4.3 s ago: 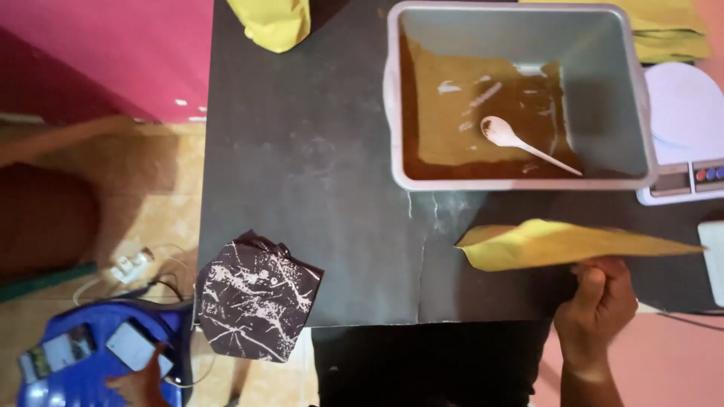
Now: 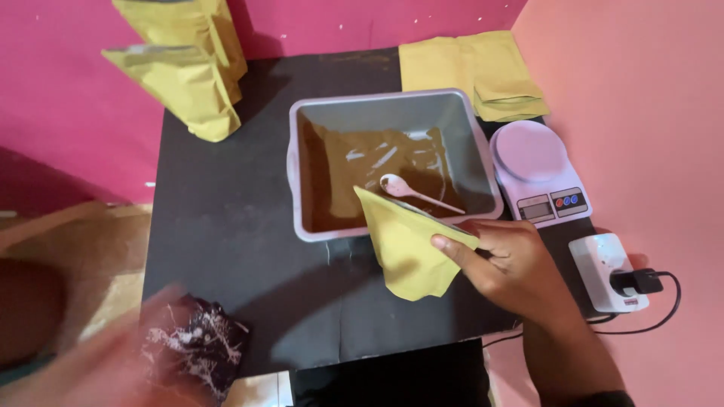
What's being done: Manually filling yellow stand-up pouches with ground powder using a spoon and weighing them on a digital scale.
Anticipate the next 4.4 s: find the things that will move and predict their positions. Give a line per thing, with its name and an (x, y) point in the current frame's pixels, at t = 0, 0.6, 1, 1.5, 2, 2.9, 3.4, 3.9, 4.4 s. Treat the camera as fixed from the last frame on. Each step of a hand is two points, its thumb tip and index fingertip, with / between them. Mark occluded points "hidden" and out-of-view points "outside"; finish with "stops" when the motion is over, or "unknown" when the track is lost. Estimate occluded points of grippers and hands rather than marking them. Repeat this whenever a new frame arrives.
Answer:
yellow stand-up pouch: (414, 245) (217, 170) (130, 93) (221, 81) (236, 123) (278, 142) (263, 140) (269, 148) (270, 148)
white plastic spoon: (415, 193) (415, 193) (410, 192) (401, 188) (402, 192) (396, 151) (385, 129) stops
left hand: (333, 379)/(257, 254) (325, 234)/(173, 118) (243, 172)/(145, 86) (263, 122)/(202, 21) (272, 150)/(213, 46) (314, 171)/(273, 91) (252, 104)/(267, 101) (259, 126)/(268, 125) (268, 131)/(272, 131)
right hand: (444, 243)/(448, 256) (435, 185)/(428, 188) (432, 208)/(436, 202) (428, 193)/(422, 198) (417, 201)/(423, 201) (438, 161)/(426, 143) (452, 130)/(450, 124) (440, 138)/(440, 120) (433, 132)/(439, 140)

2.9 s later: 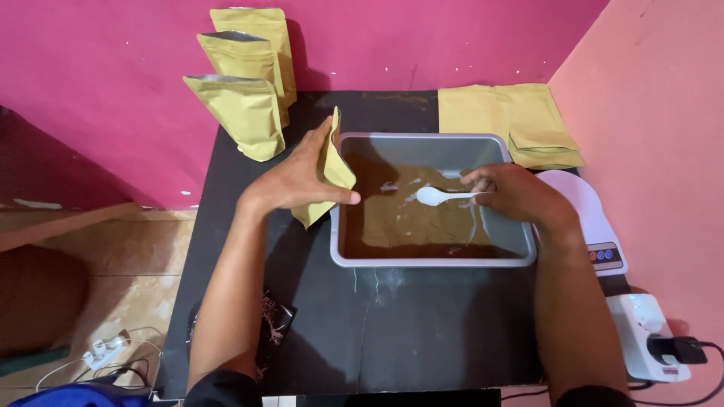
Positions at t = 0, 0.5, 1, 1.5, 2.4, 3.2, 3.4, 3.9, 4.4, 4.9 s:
yellow stand-up pouch: (328, 172) (315, 169) (321, 176) (320, 177) (343, 272) (388, 289) (389, 273) (440, 246) (420, 165) (376, 164)
white plastic spoon: (450, 196) (458, 180) (458, 180) (458, 180) (458, 180) (458, 180) (458, 180) (458, 180) (451, 193) (448, 198)
left hand: (359, 202)/(328, 125) (311, 136)/(323, 134) (315, 156)/(322, 155) (322, 161)/(324, 161) (338, 300)/(310, 306) (401, 263)/(379, 269) (385, 227)/(368, 246) (406, 306)/(455, 214) (360, 227)/(370, 149) (336, 211)/(333, 145)
right hand: (474, 204)/(463, 185) (492, 176)/(489, 170) (480, 184)/(482, 166) (474, 177)/(478, 185) (459, 208)/(454, 193) (412, 278)/(419, 270) (422, 289)/(419, 302) (496, 224)/(482, 213) (500, 183)/(496, 172) (479, 202)/(479, 194)

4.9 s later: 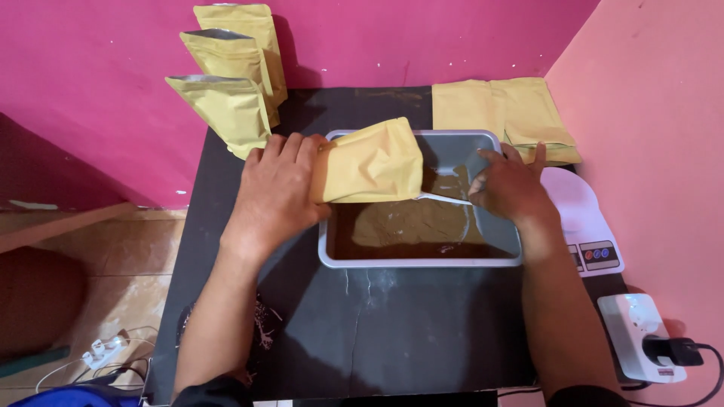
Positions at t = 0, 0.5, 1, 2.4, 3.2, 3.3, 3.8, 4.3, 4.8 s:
yellow stand-up pouch: (364, 164) (356, 162) (350, 159) (368, 156) (373, 155) (374, 155) (378, 154) (382, 159) (389, 155)
white plastic spoon: (439, 198) (436, 194) (433, 184) (457, 179) (426, 190) (425, 192) (426, 196) (428, 196) (435, 200)
left hand: (324, 213)/(320, 146) (307, 204)/(319, 142) (300, 173)/(325, 138) (324, 139)/(363, 128) (332, 139)/(370, 129) (335, 141)/(373, 131) (357, 142)/(384, 139) (365, 149)/(397, 150) (354, 140)/(388, 128)
right hand: (473, 200)/(473, 192) (471, 205)/(472, 195) (475, 179)/(475, 174) (489, 168)/(485, 164) (472, 185)/(466, 185) (472, 190)/(466, 189) (477, 196)/(470, 193) stops

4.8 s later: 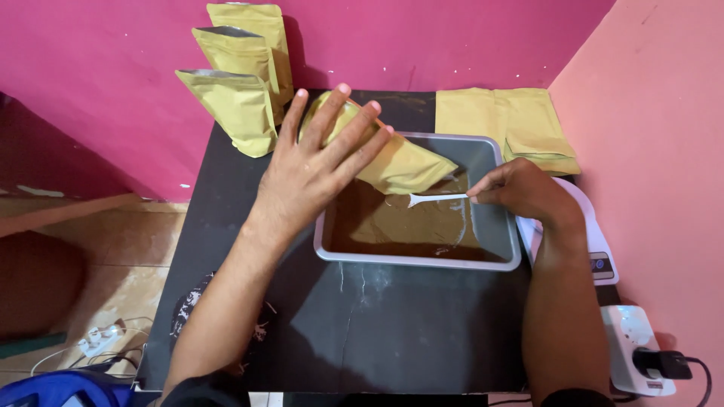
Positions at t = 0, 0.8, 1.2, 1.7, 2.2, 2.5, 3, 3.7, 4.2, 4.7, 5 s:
yellow stand-up pouch: (387, 151) (398, 144) (411, 139) (418, 137) (408, 134) (405, 134) (411, 137) (383, 135) (442, 135) (434, 157) (433, 145)
white plastic spoon: (430, 198) (439, 202) (440, 204) (446, 203) (461, 184) (479, 188) (480, 195) (469, 153) (480, 144) (495, 131) (467, 156)
left hand: (354, 135)/(387, 125) (365, 120)/(416, 115) (394, 120)/(443, 112) (386, 107)/(458, 101) (367, 106)/(431, 98) (380, 110)/(440, 106) (364, 125)/(440, 100) (358, 125)/(409, 101) (395, 153)/(401, 103) (405, 151)/(409, 148) (385, 137)/(386, 132)
right hand: (476, 198)/(469, 198) (472, 203)/(466, 199) (471, 204)/(466, 200) (473, 200)/(467, 196) (500, 177)/(496, 173) (497, 163)/(495, 149) (494, 152)/(492, 145) (509, 129)/(522, 105) (463, 158)/(476, 178) (453, 162)/(456, 166) (470, 152)/(475, 160)

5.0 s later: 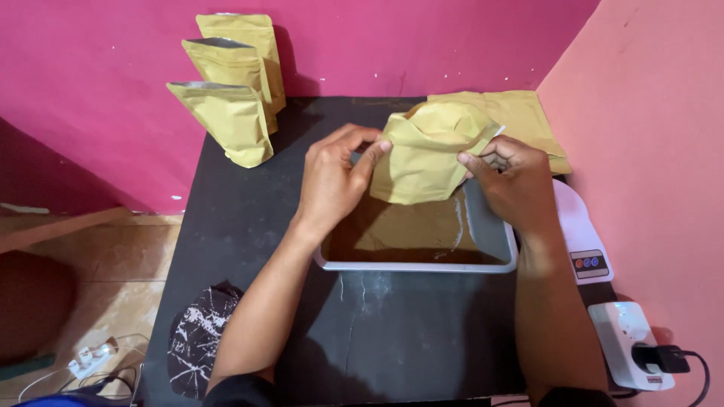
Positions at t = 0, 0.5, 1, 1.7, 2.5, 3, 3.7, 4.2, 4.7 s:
yellow stand-up pouch: (432, 153) (432, 189) (467, 158) (486, 77) (526, 131) stops
yellow stand-up pouch: (230, 121) (230, 121) (230, 121) (230, 121) (230, 121) (230, 121) (281, 249) (412, 311) (456, 260)
left hand: (384, 147)/(386, 141) (426, 176)/(426, 157) (417, 186)/(418, 177) (392, 147)/(368, 105) (246, 107)/(213, 72) (223, 117)/(218, 96) (265, 226)/(256, 205) (385, 290)/(378, 284) (435, 328)/(477, 206)
right hand: (468, 158)/(473, 166) (457, 171)/(462, 162) (526, 145)/(536, 157) (522, 131)/(518, 134) (637, 111)/(660, 95) (633, 116)/(665, 92) (513, 210)/(527, 166) (456, 335)/(458, 327) (504, 264)/(505, 261)

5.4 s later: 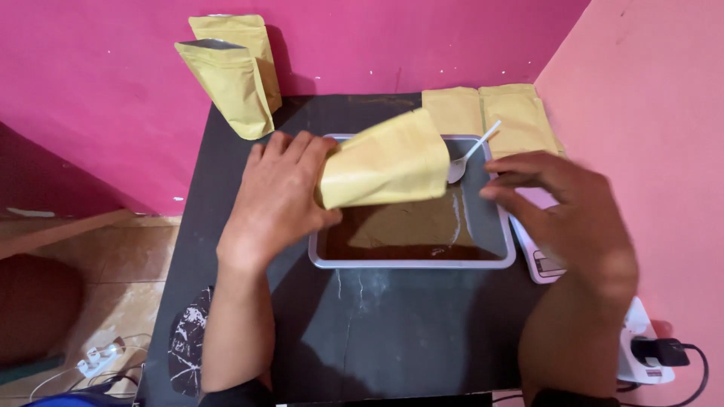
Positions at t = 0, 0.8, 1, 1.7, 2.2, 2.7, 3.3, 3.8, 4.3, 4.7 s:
yellow stand-up pouch: (382, 164) (376, 154) (383, 149) (396, 145) (408, 145) (406, 138) (420, 143) (449, 154) (433, 167) (425, 181)
left hand: (333, 219)/(335, 150) (345, 135)/(385, 128) (353, 130)/(404, 124) (390, 131)/(451, 137) (403, 139)/(458, 134) (412, 140)/(460, 124) (424, 145)/(477, 134) (411, 185)/(436, 95) (389, 140)/(387, 134) (416, 174)/(407, 138)
right hand: (485, 197)/(488, 172) (536, 196)/(545, 176) (538, 196)/(548, 177) (537, 198)/(547, 177) (535, 197)/(543, 176) (532, 198)/(543, 175) (497, 201)/(504, 156) (472, 182)/(492, 188) (471, 182)/(489, 199) (462, 183)/(475, 185)

